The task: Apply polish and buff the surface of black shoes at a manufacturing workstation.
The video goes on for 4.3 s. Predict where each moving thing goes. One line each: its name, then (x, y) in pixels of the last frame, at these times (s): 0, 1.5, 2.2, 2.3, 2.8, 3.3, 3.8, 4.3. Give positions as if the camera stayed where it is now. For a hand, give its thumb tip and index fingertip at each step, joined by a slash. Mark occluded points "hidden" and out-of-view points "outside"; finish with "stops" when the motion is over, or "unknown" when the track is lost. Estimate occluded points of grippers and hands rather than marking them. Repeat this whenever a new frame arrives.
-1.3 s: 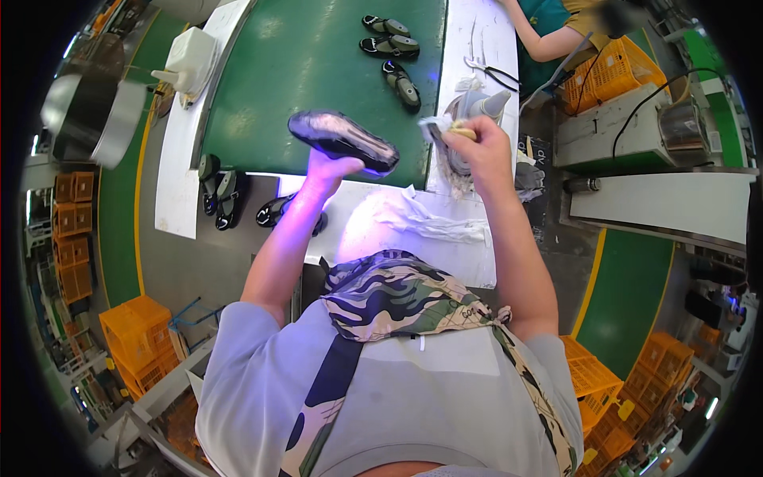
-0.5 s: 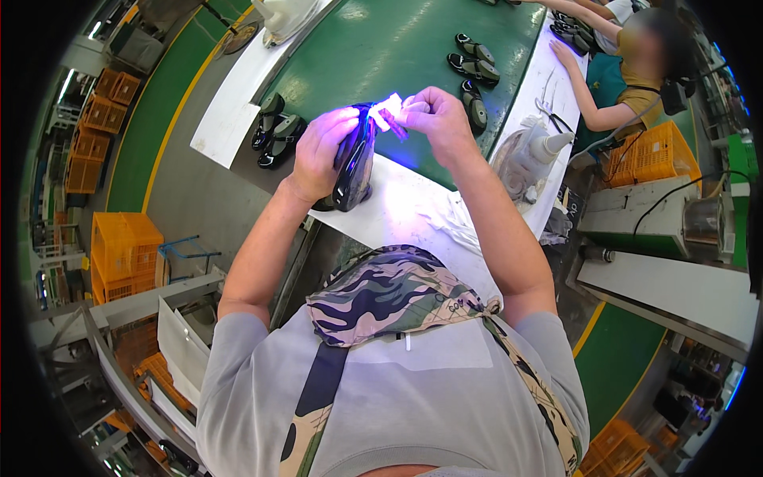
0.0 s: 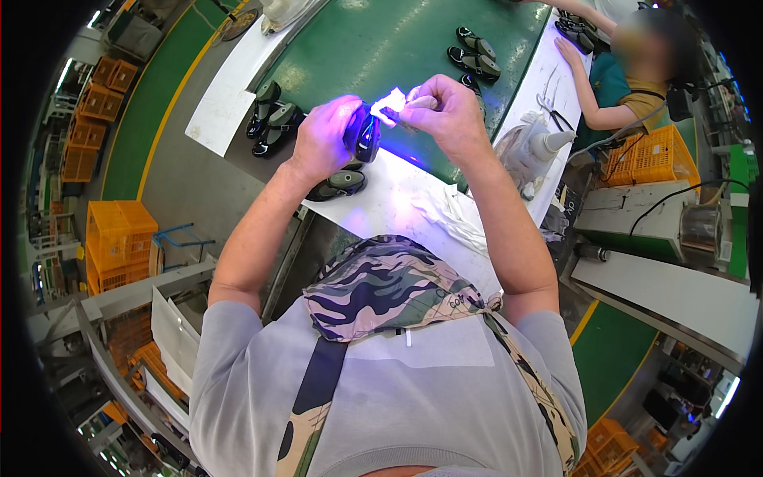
cloth-wrapped polishing brush: (393, 107) (367, 165) (352, 194) (351, 188) (380, 159) (428, 143) (531, 202) (512, 182)
black patent shoe: (362, 132) (337, 170) (311, 197) (296, 205) (85, 335) hidden hidden hidden
black patent shoe: (471, 85) (471, 85) (471, 85) (471, 85) (471, 85) (471, 85) (471, 85) (463, 123)
left hand: (362, 129)/(359, 102) (332, 157)/(345, 160) (290, 182)/(313, 181) (269, 190)/(294, 183) (71, 335)/(76, 333) (72, 304)/(61, 302) (457, 123)/(439, 128) (437, 129)/(439, 133)
right hand: (405, 113)/(416, 104) (377, 171)/(388, 156) (372, 191)/(383, 180) (376, 186)/(385, 174) (388, 164)/(399, 152) (440, 142)/(443, 144) (530, 207)/(535, 208) (517, 187)/(516, 187)

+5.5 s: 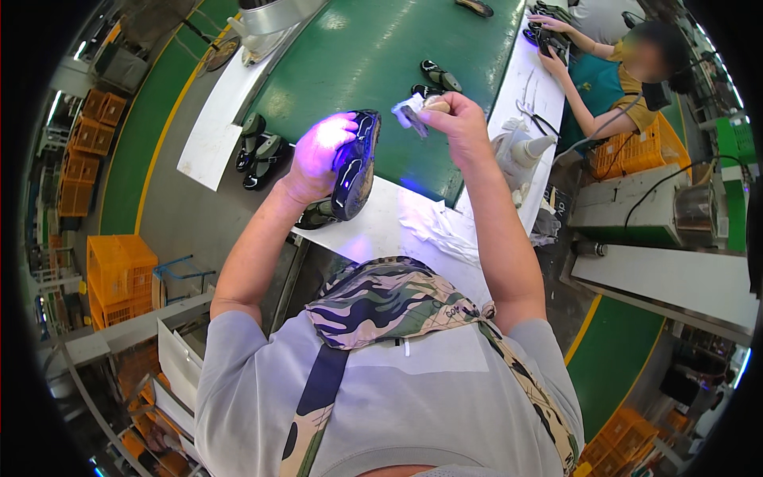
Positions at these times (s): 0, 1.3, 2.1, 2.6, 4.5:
cloth-wrapped polishing brush: (414, 112) (383, 113) (363, 139) (351, 172) (386, 175)
black patent shoe: (354, 165) (357, 152) (336, 174) (320, 192) hidden
left hand: (359, 155)/(354, 135) (347, 175)/(347, 145) (335, 172)/(349, 159) (315, 163)/(333, 165) (170, 219)/(169, 213)
right hand: (424, 114)/(430, 107) (392, 116)/(402, 107) (372, 145)/(384, 137) (360, 174)/(370, 163) (392, 178)/(403, 174)

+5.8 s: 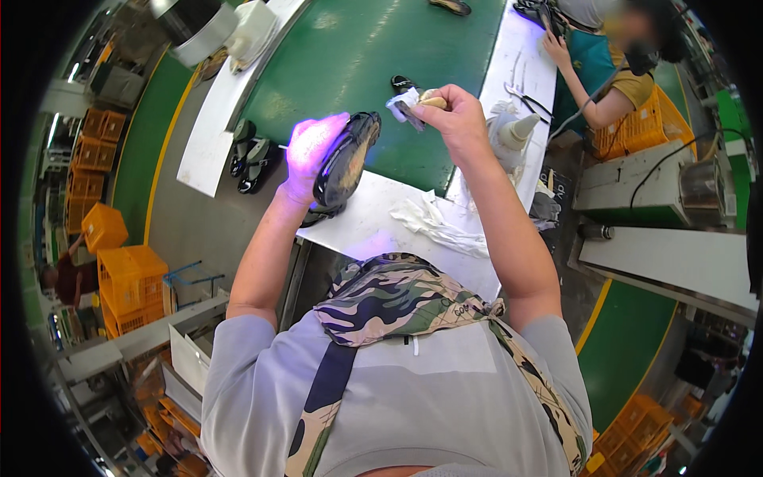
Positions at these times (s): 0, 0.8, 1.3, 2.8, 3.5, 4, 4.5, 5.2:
cloth-wrapped polishing brush: (409, 107) (344, 138) (349, 124) (335, 217) (263, 266) (246, 265) (319, 217) (502, 189)
black patent shoe: (347, 160) (322, 168) (339, 170) (317, 228) (265, 270) (192, 406) hidden hidden
black patent shoe: (404, 85) (404, 85) (404, 85) (404, 85) (404, 85) (404, 85) (404, 85) (412, 111)
left hand: (354, 148)/(344, 121) (323, 163)/(310, 140) (330, 203)/(331, 170) (303, 228)/(321, 215) (244, 276)/(260, 268) (193, 398)/(199, 396) (228, 305)/(229, 301) (396, 123)/(398, 122)
right hand: (416, 110)/(426, 104) (353, 138)/(362, 126) (361, 128)/(373, 119) (348, 220)/(356, 204) (273, 262)/(271, 253) (252, 263)/(248, 254) (327, 223)/(334, 212) (506, 195)/(516, 197)

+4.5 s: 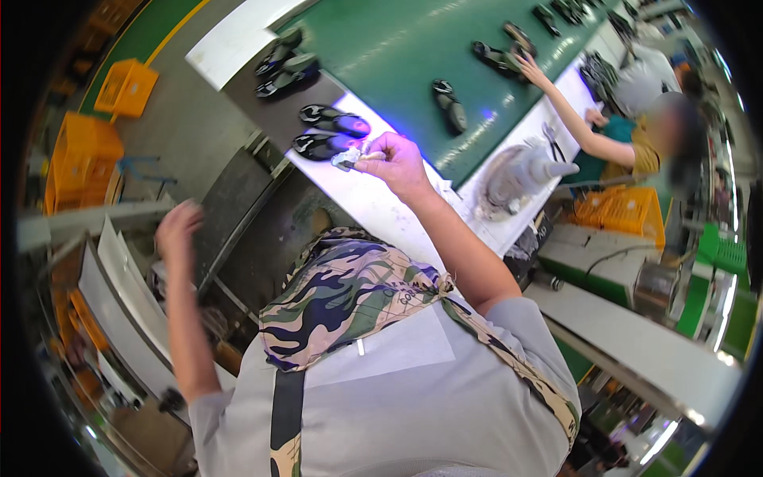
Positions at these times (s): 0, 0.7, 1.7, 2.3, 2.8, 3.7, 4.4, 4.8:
cloth-wrapped polishing brush: (351, 159) (515, 206) (326, 125) (234, 150) (236, 162) (294, 184) (314, 157) (344, 145)
black patent shoe: (449, 106) (441, 106) (288, 180) (244, 194) (234, 213) (268, 204) (122, 286) (147, 396)
left hand: (188, 223)/(189, 218) (436, 105)/(435, 106) (289, 153)/(285, 134) (256, 221)/(247, 188) (241, 229)/(253, 192) (252, 181)/(273, 175) (116, 287)/(123, 271) (117, 382)/(115, 388)
right hand: (356, 168)/(369, 160) (517, 212)/(523, 218) (331, 130)/(342, 118) (244, 150)/(253, 134) (249, 162)/(256, 147) (309, 185)/(316, 171) (321, 160)/(328, 148) (354, 151)/(364, 143)

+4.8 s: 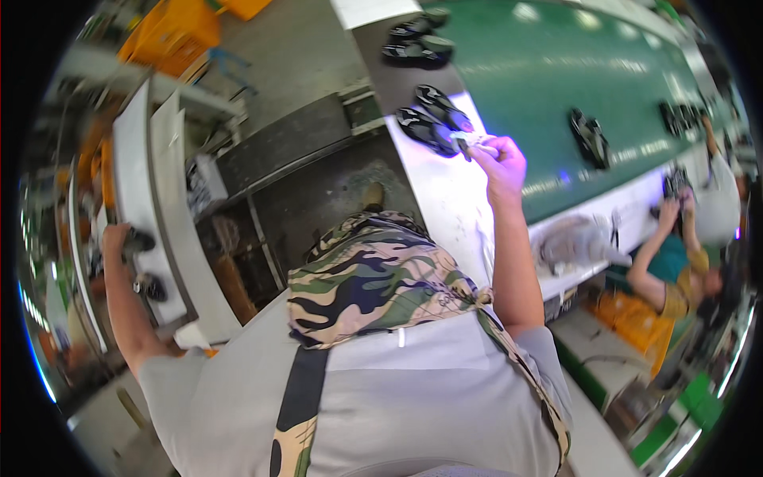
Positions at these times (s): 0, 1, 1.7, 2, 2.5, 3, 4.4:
cloth-wrapped polishing brush: (467, 142) (554, 288) (557, 261) (557, 265) (578, 239) (568, 189) (557, 143)
black patent shoe: (585, 138) (583, 144) (613, 235) (640, 247) (655, 301) (637, 311) (613, 249)
left hand: (118, 213)/(112, 216) (551, 118)/(545, 118) (508, 165)/(512, 169) (517, 191)/(530, 173) (538, 197)/(562, 182) (524, 186)/(549, 174) (493, 160)/(505, 158)
right hand: (473, 152)/(485, 151) (551, 295)/(552, 301) (556, 271)/(557, 269) (558, 273)/(559, 271) (580, 248)/(582, 249) (571, 193)/(579, 197) (560, 157)/(571, 157)

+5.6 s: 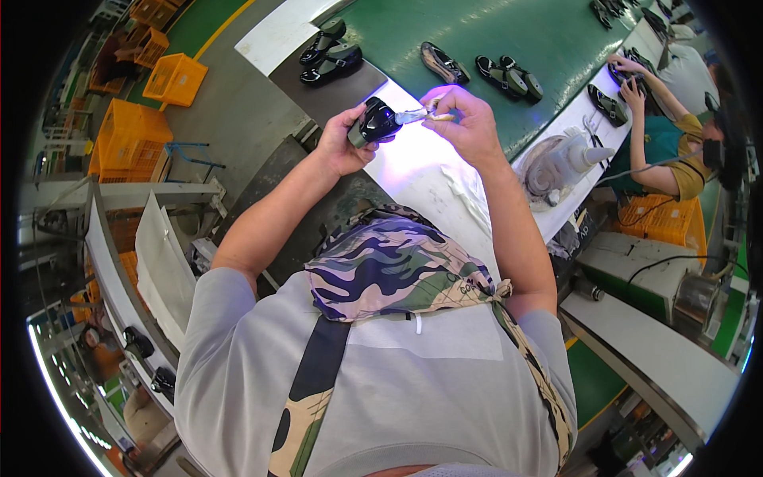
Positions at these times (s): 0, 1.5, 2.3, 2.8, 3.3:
cloth-wrapped polishing brush: (415, 116) (456, 98) (515, 167) (519, 156) (522, 116)
black patent shoe: (445, 63) (445, 63) (425, 53) (448, 56) (446, 86)
left hand: (362, 105)/(385, 114) (317, 95)/(313, 102) (420, 45)/(432, 52) (438, 53)/(461, 58) (435, 97)/(447, 84)
right hand: (425, 126)/(441, 117) (470, 95)/(468, 101) (526, 169)/(529, 176) (531, 157)/(533, 164) (529, 119)/(535, 123)

